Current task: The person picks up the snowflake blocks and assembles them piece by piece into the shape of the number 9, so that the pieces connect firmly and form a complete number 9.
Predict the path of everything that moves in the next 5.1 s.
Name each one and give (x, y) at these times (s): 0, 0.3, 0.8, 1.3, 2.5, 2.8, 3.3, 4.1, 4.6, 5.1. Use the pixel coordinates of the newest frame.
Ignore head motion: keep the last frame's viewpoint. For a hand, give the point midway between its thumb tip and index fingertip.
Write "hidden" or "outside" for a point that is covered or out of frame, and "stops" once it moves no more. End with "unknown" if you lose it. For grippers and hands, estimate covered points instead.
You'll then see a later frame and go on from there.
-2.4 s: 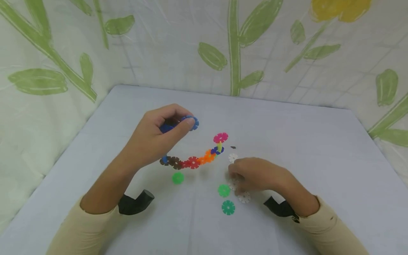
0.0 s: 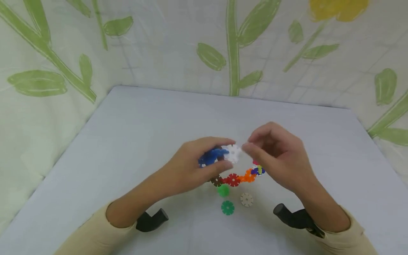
multicolored snowflake block chain: (226, 180) (223, 159) (223, 166) (225, 166) (229, 184) (229, 184) (226, 172) (226, 153) (199, 146) (186, 128)
white snowflake block: (233, 153) (216, 129) (220, 135) (219, 134) (221, 143) (219, 145) (205, 125) (192, 121) (165, 156) (154, 148)
left hand: (228, 154) (214, 136) (216, 137) (216, 138) (221, 145) (221, 147) (205, 127) (220, 153) (223, 146) (208, 124)
right hand: (245, 145) (248, 129) (239, 138) (239, 138) (236, 144) (233, 147) (234, 135) (231, 141) (221, 153) (218, 186)

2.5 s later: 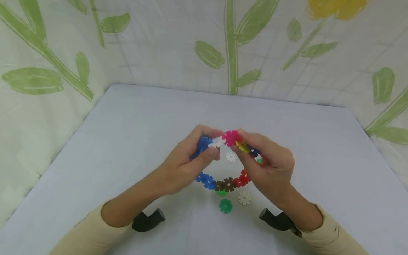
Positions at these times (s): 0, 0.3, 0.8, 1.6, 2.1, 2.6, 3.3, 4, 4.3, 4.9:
multicolored snowflake block chain: (226, 183) (226, 182) (223, 170) (223, 152) (196, 145) (183, 127) (185, 131) (189, 137) (192, 140) (193, 141)
white snowflake block: (218, 142) (216, 144) (202, 124) (189, 120) (162, 155) (151, 147) (154, 140) (163, 144) (164, 143) (168, 140)
light green snowflake block: (221, 193) (221, 193) (221, 193) (221, 193) (221, 193) (221, 193) (226, 185) (233, 158) stops
left hand: (218, 144) (218, 146) (203, 126) (217, 152) (221, 145) (205, 122) (206, 129) (216, 146) (218, 149) (220, 152)
right hand: (233, 143) (231, 146) (232, 134) (229, 140) (219, 152) (216, 184) (219, 187) (229, 156) stops

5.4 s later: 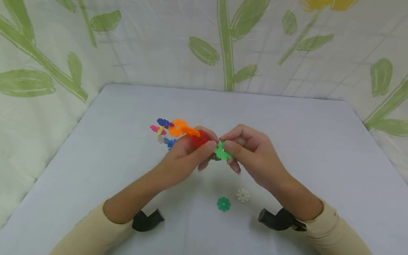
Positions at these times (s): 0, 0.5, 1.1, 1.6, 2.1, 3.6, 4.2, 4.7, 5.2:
multicolored snowflake block chain: (187, 134) (194, 134) (192, 131) (188, 143) (188, 140) (192, 142) (190, 138) (190, 141) (190, 146)
light green snowflake block: (222, 151) (233, 144) (231, 138) (225, 147) (226, 139) (218, 149) (221, 150) (212, 154) (206, 163)
left hand: (214, 147) (209, 136) (207, 137) (202, 143) (210, 142) (211, 142) (205, 134) (210, 134) (210, 136)
right hand: (222, 146) (232, 143) (228, 138) (222, 147) (226, 137) (214, 150) (220, 152) (214, 156) (209, 166)

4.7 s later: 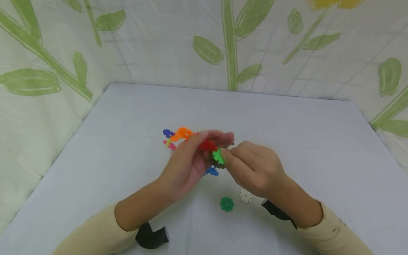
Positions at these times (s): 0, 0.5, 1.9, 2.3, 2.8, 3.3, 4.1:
multicolored snowflake block chain: (194, 141) (194, 146) (182, 138) (188, 141) (189, 140) (188, 138) (199, 144)
light green snowflake block: (219, 156) (212, 166) (213, 138) (219, 145) (219, 142) (218, 143) (228, 148)
light green snowflake block: hidden hidden hidden (216, 175) (224, 179) (236, 145) (239, 146)
left hand: (215, 134) (214, 136) (216, 136) (224, 143) (222, 140) (223, 141) (229, 146)
right hand: (218, 157) (214, 166) (210, 167) (217, 166) (218, 176) (233, 154) (235, 154)

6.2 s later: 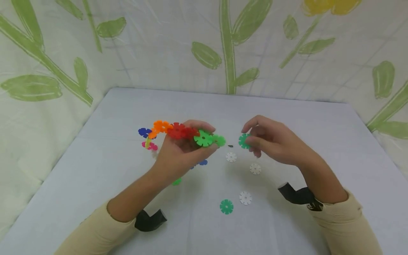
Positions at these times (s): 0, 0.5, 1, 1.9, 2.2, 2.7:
multicolored snowflake block chain: (179, 132) (185, 138) (189, 142) (179, 144) (171, 134) (167, 132)
light green snowflake block: (204, 138) (210, 147) (213, 153) (203, 147) (191, 136) (187, 133)
light green snowflake block: (219, 141) (225, 150) (226, 157) (217, 149) (205, 135) (201, 132)
teal snowflake block: (245, 141) (236, 161) (236, 164) (230, 152) (219, 138) (216, 134)
left hand: (211, 139) (218, 148) (221, 153) (222, 149) (211, 137) (206, 134)
right hand: (244, 140) (234, 156) (231, 156) (229, 147) (216, 191) (221, 208)

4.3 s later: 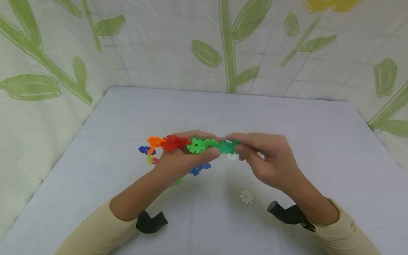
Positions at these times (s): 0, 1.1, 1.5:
multicolored snowflake block chain: (175, 144) (167, 129) (167, 129)
light green snowflake block: (196, 146) (185, 131) (185, 131)
light green snowflake block: (211, 145) (199, 129) (199, 129)
teal snowflake block: (224, 147) (214, 135) (213, 134)
teal snowflake block: (233, 146) (226, 136) (225, 135)
left hand: (216, 146) (203, 134) (201, 133)
right hand: (230, 144) (179, 188) (197, 196)

